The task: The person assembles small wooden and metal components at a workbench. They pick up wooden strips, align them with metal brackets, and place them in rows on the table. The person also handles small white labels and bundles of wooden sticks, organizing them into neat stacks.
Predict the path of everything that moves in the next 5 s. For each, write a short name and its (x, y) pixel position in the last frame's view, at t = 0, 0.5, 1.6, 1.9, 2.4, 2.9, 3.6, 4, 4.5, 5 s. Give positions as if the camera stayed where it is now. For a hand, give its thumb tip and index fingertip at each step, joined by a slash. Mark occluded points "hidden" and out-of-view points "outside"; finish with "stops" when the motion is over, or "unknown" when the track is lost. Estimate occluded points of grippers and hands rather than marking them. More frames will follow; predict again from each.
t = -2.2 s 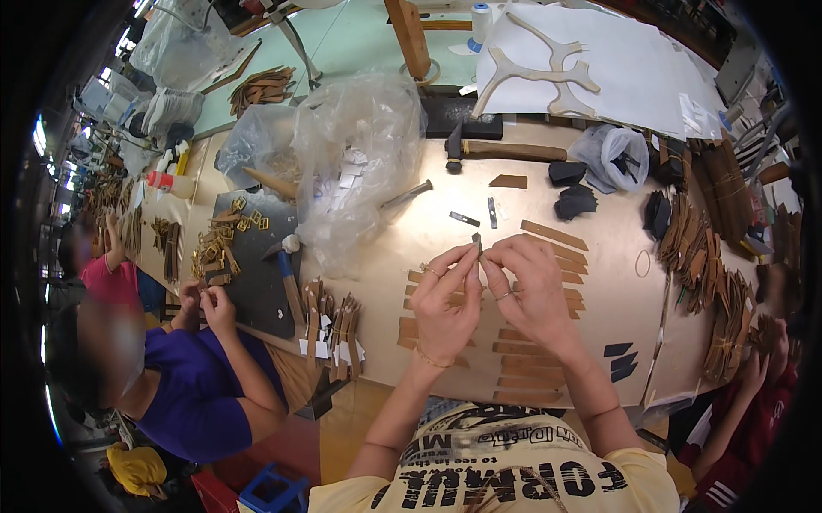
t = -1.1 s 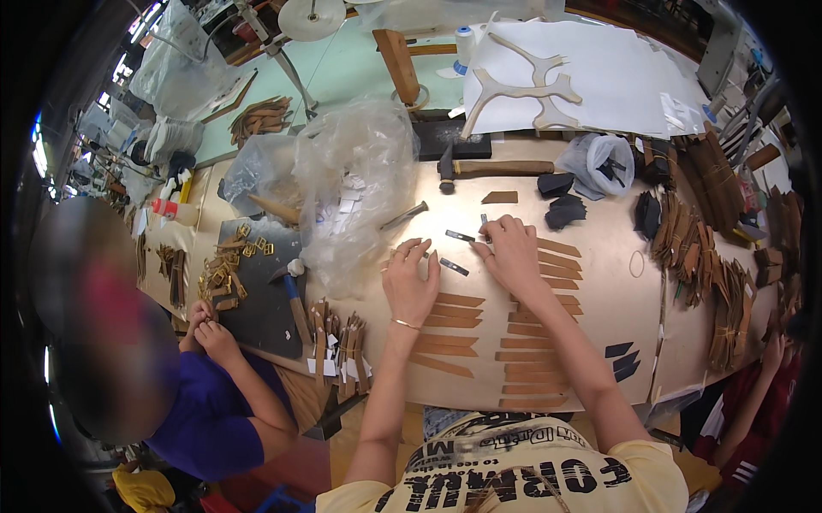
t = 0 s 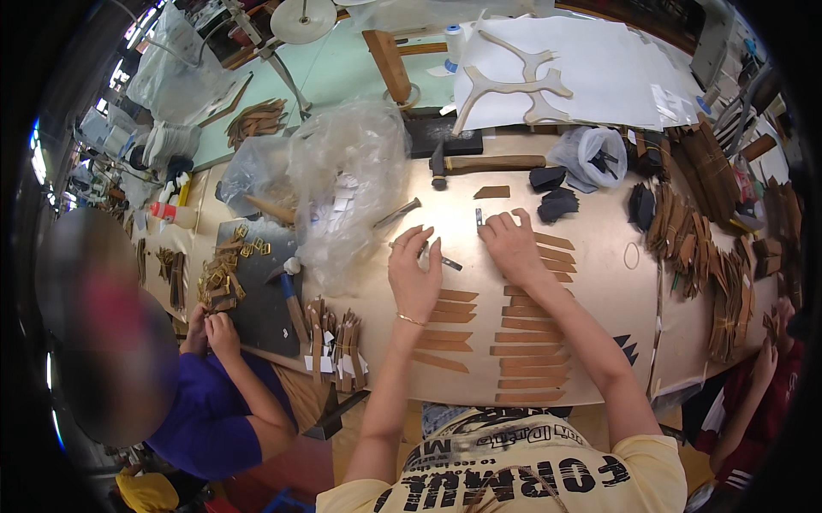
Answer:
small black strip: (479, 221) (475, 235) (481, 240) (485, 242) (481, 245) (481, 250) (470, 244) (462, 225) stops
left hand: (436, 242)/(431, 232) (472, 252)/(469, 238) (474, 261)/(472, 240) (476, 260)/(477, 244) (474, 260)/(475, 245) (471, 263)/(474, 250) (448, 251)/(449, 241) (429, 233)/(425, 222) (454, 247)/(462, 235) (438, 244)/(435, 218)
right hand: (486, 237)/(484, 229) (485, 243)/(481, 240) (491, 251)/(491, 248) (494, 251)/(494, 249) (490, 257)/(489, 253) (490, 259)/(489, 257) (495, 262)/(496, 257) (478, 246)/(478, 245) (477, 244)/(475, 231) (595, 168)/(604, 154)

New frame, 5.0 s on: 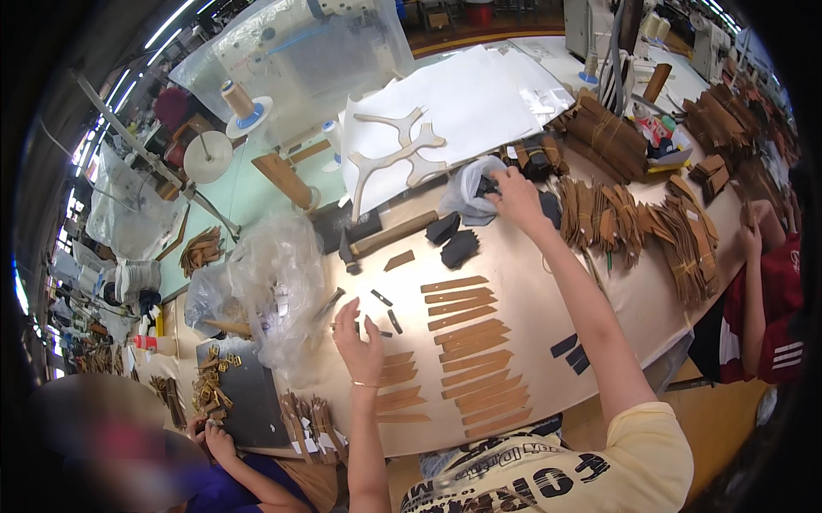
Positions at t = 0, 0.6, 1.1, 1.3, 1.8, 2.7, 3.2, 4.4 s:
bunch of small black strips: hidden hidden hidden hidden hidden hidden (395, 288) (348, 363)
left hand: (368, 320)/(357, 299) (454, 250)/(460, 236) (481, 220)/(472, 220) (485, 210)/(472, 214) (481, 203)/(474, 204) (449, 189)/(447, 190) (393, 305)/(405, 301) (352, 353)/(348, 337)
right hand: (491, 197)/(495, 180) (476, 194)/(482, 190) (479, 187)/(475, 177) (492, 194)/(491, 188) (515, 202)/(511, 199) (497, 202)/(495, 192) (392, 292)/(389, 283) (373, 329)/(373, 334)

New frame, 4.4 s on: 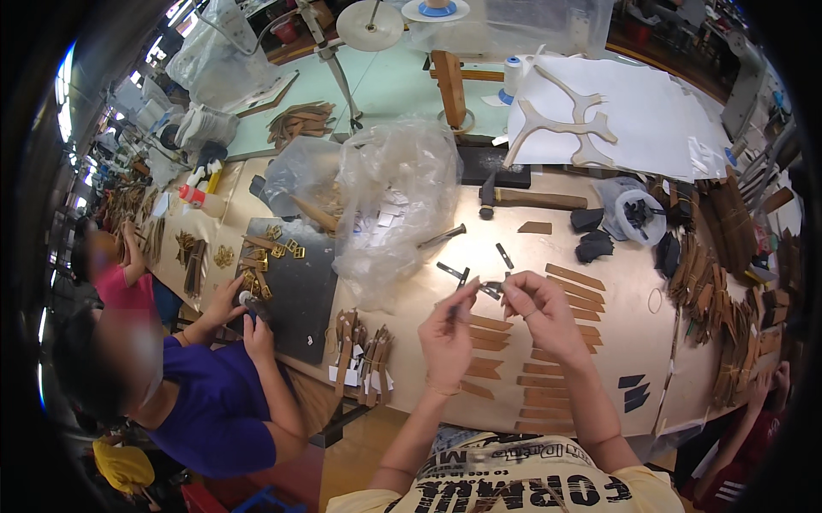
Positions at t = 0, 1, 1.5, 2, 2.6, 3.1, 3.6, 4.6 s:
small black strip: hidden hidden hidden (432, 262) (452, 263) stops
small black strip: hidden hidden hidden (488, 276) (490, 274) (497, 246) stops
bunch of small black strips: (453, 312) (462, 330) (462, 330) (404, 281) (441, 280) (469, 302) (483, 325) (455, 305)
left hand: (463, 303)/(467, 284) (479, 303)/(478, 287) (482, 304)/(483, 289) (420, 264)/(417, 257) (451, 277)/(458, 264) (475, 303)/(479, 287) (478, 325)/(489, 297) (465, 306)/(475, 289)
right hand: (507, 289)/(499, 293) (498, 303)/(495, 295) (499, 302)/(498, 299) (508, 294)/(504, 289) (497, 283)/(497, 281) (495, 304)/(496, 302) (506, 315)/(496, 314) (514, 316)/(513, 312)

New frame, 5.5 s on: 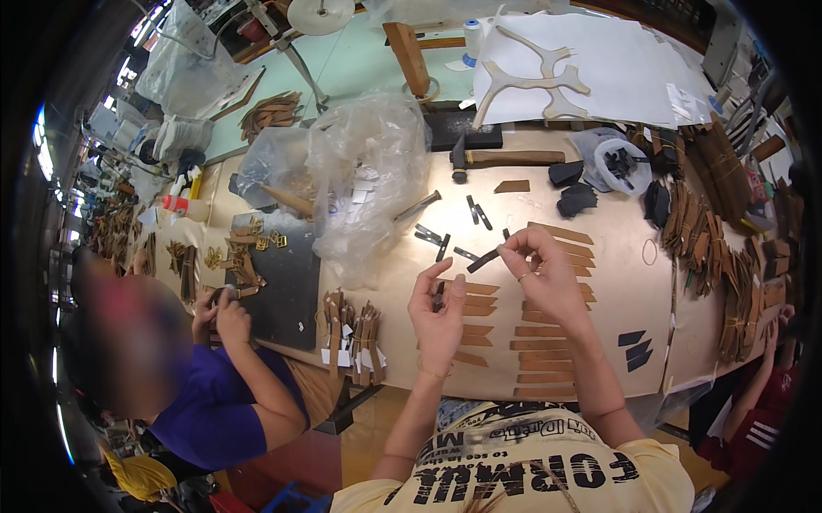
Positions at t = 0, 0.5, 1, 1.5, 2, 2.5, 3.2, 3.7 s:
small black strip: (483, 260) (460, 261) (479, 256) (478, 261) (473, 234) (485, 228) stops
bunch of small black strips: (438, 296) (451, 306) (459, 300) (457, 299) (381, 274) (443, 277) stops
left hand: (462, 277)/(457, 261) (470, 277)/(466, 264) (473, 275)/(469, 254) (475, 276)/(473, 258) (391, 252)/(394, 251) (455, 261)/(453, 245) (460, 260)/(458, 249) (459, 260)/(459, 253)
right hand: (502, 253)/(507, 251) (490, 270)/(493, 264) (487, 272)/(485, 265) (488, 272)/(488, 265) (490, 247)/(491, 243) (470, 258)/(468, 253) (475, 259)/(473, 255) (474, 264)/(473, 258)

